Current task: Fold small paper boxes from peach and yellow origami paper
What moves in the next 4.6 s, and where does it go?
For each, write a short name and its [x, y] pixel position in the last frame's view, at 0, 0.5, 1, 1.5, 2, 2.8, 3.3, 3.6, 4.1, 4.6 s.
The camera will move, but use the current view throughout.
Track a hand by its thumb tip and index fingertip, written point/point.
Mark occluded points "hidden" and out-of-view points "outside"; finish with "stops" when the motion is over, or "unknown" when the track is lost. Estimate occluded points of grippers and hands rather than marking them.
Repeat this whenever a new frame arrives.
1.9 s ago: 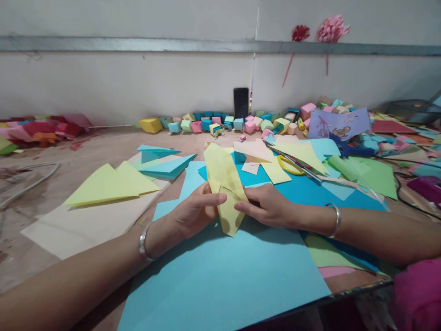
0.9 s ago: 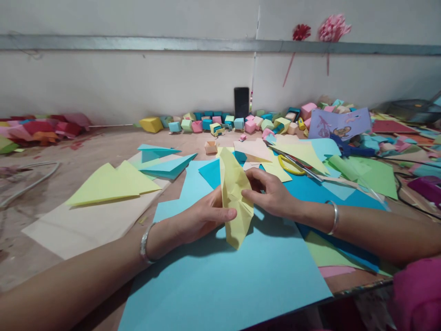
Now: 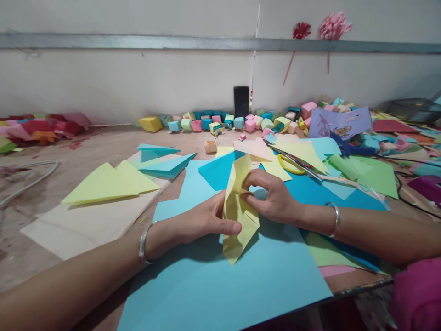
creased yellow origami paper: [239, 210] [241, 213] [244, 214] [245, 206] [253, 202] [249, 210] [247, 217] [248, 220] [250, 217] [252, 219]
left hand: [247, 230]/[256, 200] [250, 231]/[258, 202] [250, 233]/[263, 205] [246, 217]/[244, 187] [244, 207]/[239, 187] [239, 197]/[237, 190] [234, 197]/[230, 194] [236, 200]/[235, 196] [239, 200]/[236, 196] [237, 196]/[238, 192]
right hand: [248, 194]/[249, 196] [245, 191]/[244, 194] [243, 192]/[252, 178] [248, 185]/[245, 180] [247, 180]/[248, 176] [244, 189]/[243, 189] [245, 199]/[241, 199] [244, 200]/[240, 198] [247, 197]/[243, 196] [247, 193]/[239, 195]

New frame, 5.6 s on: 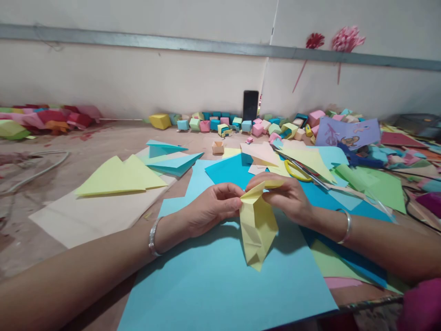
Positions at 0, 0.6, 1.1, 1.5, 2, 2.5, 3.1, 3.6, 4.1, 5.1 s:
creased yellow origami paper: [257, 222] [258, 223] [256, 222] [249, 212] [257, 213] [254, 208] [258, 212] [259, 224] [259, 224] [262, 241]
left hand: [246, 204]/[243, 198] [255, 209]/[251, 202] [256, 212]/[252, 203] [244, 199]/[244, 193] [246, 205]/[240, 191] [240, 196]/[236, 185] [252, 207]/[236, 169] [255, 225]/[256, 188] [251, 219]/[244, 204] [250, 211]/[246, 210]
right hand: [262, 194]/[250, 194] [250, 200]/[247, 184] [250, 206]/[247, 189] [259, 203]/[250, 188] [254, 196]/[250, 179] [257, 193]/[252, 182] [257, 193]/[247, 196] [253, 200]/[250, 210] [249, 211]/[251, 217] [260, 204]/[242, 195]

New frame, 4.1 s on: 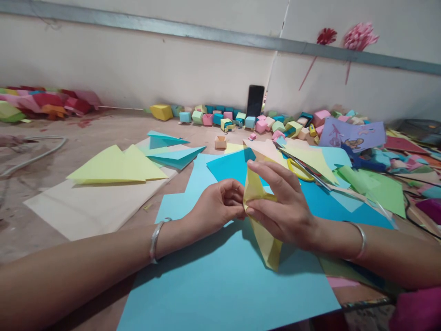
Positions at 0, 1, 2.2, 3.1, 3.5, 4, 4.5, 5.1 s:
creased yellow origami paper: [260, 221] [265, 238] [259, 230] [260, 230] [256, 236] [255, 242] [252, 239] [253, 234]
left hand: [253, 215]/[246, 200] [252, 207]/[248, 206] [251, 197]/[250, 202] [250, 200]/[247, 204] [243, 181]/[242, 195] [245, 188]/[253, 196] [248, 194]/[251, 191] [250, 202]/[252, 187]
right hand: [252, 208]/[253, 214] [264, 200]/[247, 191] [256, 195]/[253, 202] [256, 196]/[253, 205] [255, 210]/[250, 215] [251, 219]/[253, 220] [252, 214]/[247, 215] [255, 207]/[248, 210]

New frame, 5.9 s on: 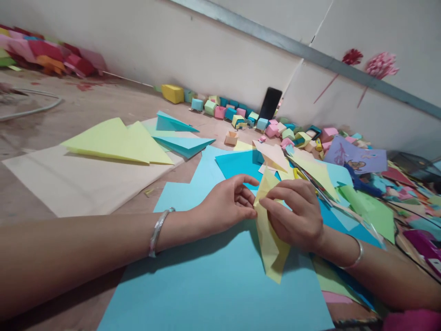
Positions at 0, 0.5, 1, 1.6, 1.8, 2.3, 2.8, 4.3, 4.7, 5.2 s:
creased yellow origami paper: [271, 230] [270, 236] [275, 247] [268, 223] [270, 218] [273, 211] [274, 208] [274, 231] [265, 230] [259, 209]
left hand: [260, 218]/[259, 190] [276, 239]/[281, 216] [275, 225]/[276, 223] [284, 252]/[278, 222] [278, 227]/[273, 228] [265, 211]/[262, 210] [257, 205]/[257, 207] [267, 200]/[262, 201] [260, 200]/[257, 202] [253, 188]/[248, 189]
right hand: [268, 206]/[263, 206] [272, 204]/[265, 209] [267, 211]/[262, 218] [271, 202]/[268, 206] [268, 205]/[266, 209] [270, 204]/[268, 199] [272, 207]/[260, 200] [269, 201]/[263, 203] [278, 197]/[269, 186] [268, 190]/[263, 177]

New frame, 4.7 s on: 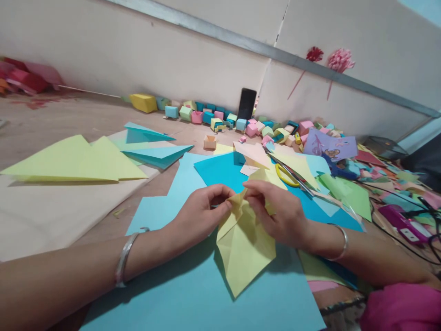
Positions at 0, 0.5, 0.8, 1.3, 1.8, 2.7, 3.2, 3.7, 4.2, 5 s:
creased yellow origami paper: [245, 234] [241, 212] [246, 210] [235, 204] [247, 203] [248, 199] [249, 200] [247, 203] [245, 221] [247, 233]
left hand: [238, 204]/[237, 206] [232, 193]/[227, 194] [236, 196]/[231, 197] [231, 187]/[225, 189] [237, 195]/[229, 190] [236, 199]/[232, 189] [231, 202]/[233, 198] [232, 193]/[231, 195] [231, 199]/[233, 205] [232, 211]/[235, 218]
right hand: [255, 198]/[244, 188] [249, 191]/[243, 179] [251, 188]/[247, 177] [246, 196]/[241, 186] [247, 190]/[246, 185] [245, 185]/[244, 183] [245, 188]/[243, 185] [246, 188]/[246, 187] [247, 189]/[246, 184] [249, 181]/[244, 188]

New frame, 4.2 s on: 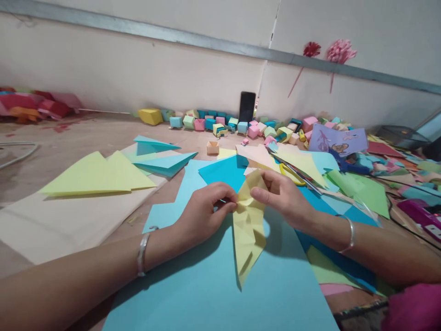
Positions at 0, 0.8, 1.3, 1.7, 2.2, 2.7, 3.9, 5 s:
creased yellow origami paper: [249, 223] [252, 235] [251, 236] [252, 237] [255, 231] [263, 229] [254, 237] [250, 239]
left hand: [234, 203]/[237, 208] [236, 214]/[239, 221] [236, 216]/[238, 221] [234, 213]/[239, 218] [237, 211]/[237, 207] [244, 214]/[242, 215] [244, 213]/[237, 211] [238, 217]/[243, 210]
right hand: [248, 192]/[248, 187] [251, 184]/[247, 191] [247, 194]/[247, 191] [247, 194]/[248, 189] [246, 207]/[245, 182] [247, 205]/[246, 189] [250, 205]/[243, 200] [246, 199]/[254, 204]

